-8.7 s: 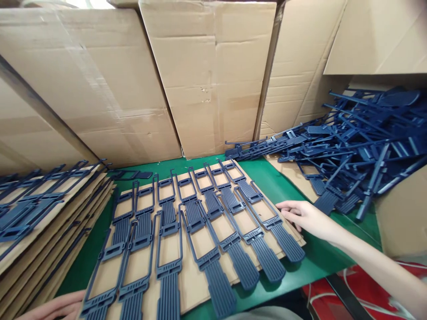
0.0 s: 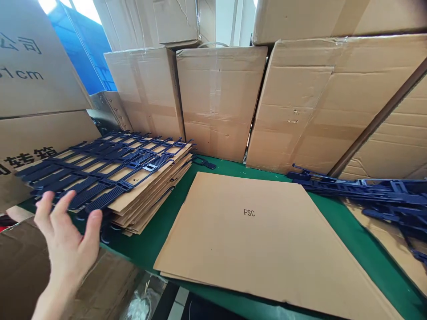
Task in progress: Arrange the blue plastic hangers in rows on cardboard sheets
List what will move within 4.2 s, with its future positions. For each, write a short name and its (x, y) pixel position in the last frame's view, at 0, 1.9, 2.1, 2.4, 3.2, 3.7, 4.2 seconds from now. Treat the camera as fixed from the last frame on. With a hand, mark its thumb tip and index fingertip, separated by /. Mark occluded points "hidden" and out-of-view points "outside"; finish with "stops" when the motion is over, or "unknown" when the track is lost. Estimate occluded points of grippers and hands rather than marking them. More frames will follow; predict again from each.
cardboard sheet marked FSC: (260, 231) (260, 231) (260, 231) (249, 224) (263, 246) (272, 255) (276, 262)
small bunch of blue hangers: (320, 181) (320, 181) (320, 181) (320, 181) (307, 171) (265, 177) (273, 176)

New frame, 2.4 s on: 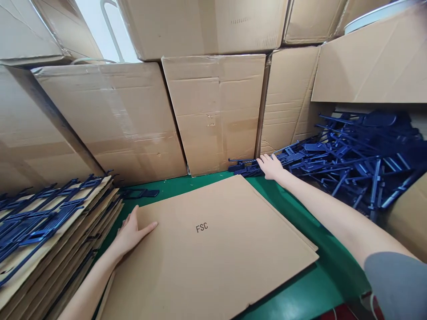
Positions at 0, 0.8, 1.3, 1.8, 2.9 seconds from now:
cardboard sheet marked FSC: (210, 244) (230, 258) (241, 261) (245, 266) (245, 259)
small bunch of blue hangers: (254, 166) (240, 166) (210, 186) (212, 185) (208, 191)
left hand: (155, 220)/(138, 207) (171, 223)/(156, 205) (164, 218)/(157, 206) (168, 231)/(171, 207) (163, 220)/(166, 208)
right hand: (268, 173)/(257, 160) (252, 165)/(246, 161) (216, 192)/(210, 178) (242, 183)/(236, 175) (251, 181)/(246, 179)

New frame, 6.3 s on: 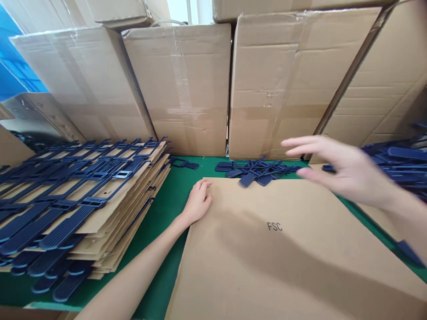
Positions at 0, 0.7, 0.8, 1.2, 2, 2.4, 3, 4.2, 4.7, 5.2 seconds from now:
blue plastic hanger: hidden hidden hidden hidden hidden hidden (259, 170) (258, 177) (259, 163) (231, 211)
right hand: (295, 169)/(287, 155) (272, 187)/(266, 182) (272, 186)/(266, 182) (273, 187)/(266, 182) (275, 187)/(265, 184) (275, 187)/(265, 185) (275, 175)/(270, 171) (263, 179)/(257, 177) (261, 164)/(256, 161) (239, 213)/(226, 216)

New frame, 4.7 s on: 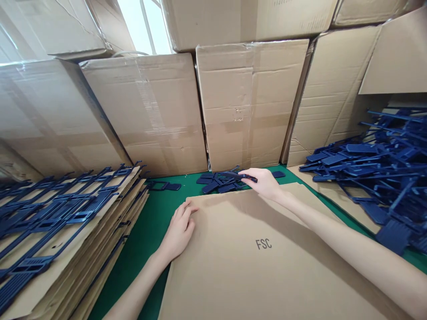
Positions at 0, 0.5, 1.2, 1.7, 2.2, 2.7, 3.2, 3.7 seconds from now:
blue plastic hanger: (240, 177) (217, 238) (220, 244) (216, 241) (203, 236) (196, 237) stops
left hand: (190, 220)/(199, 212) (190, 218)/(198, 212) (190, 221)/(198, 210) (189, 215)/(190, 203) (192, 217)/(194, 205) (190, 218)/(193, 202) stops
right hand: (243, 178)/(238, 176) (225, 238)/(212, 245) (221, 233)/(225, 231) (220, 228)/(212, 228) (206, 225)/(206, 224) (211, 218)/(205, 213) (241, 187)/(241, 183) (241, 186)/(240, 184)

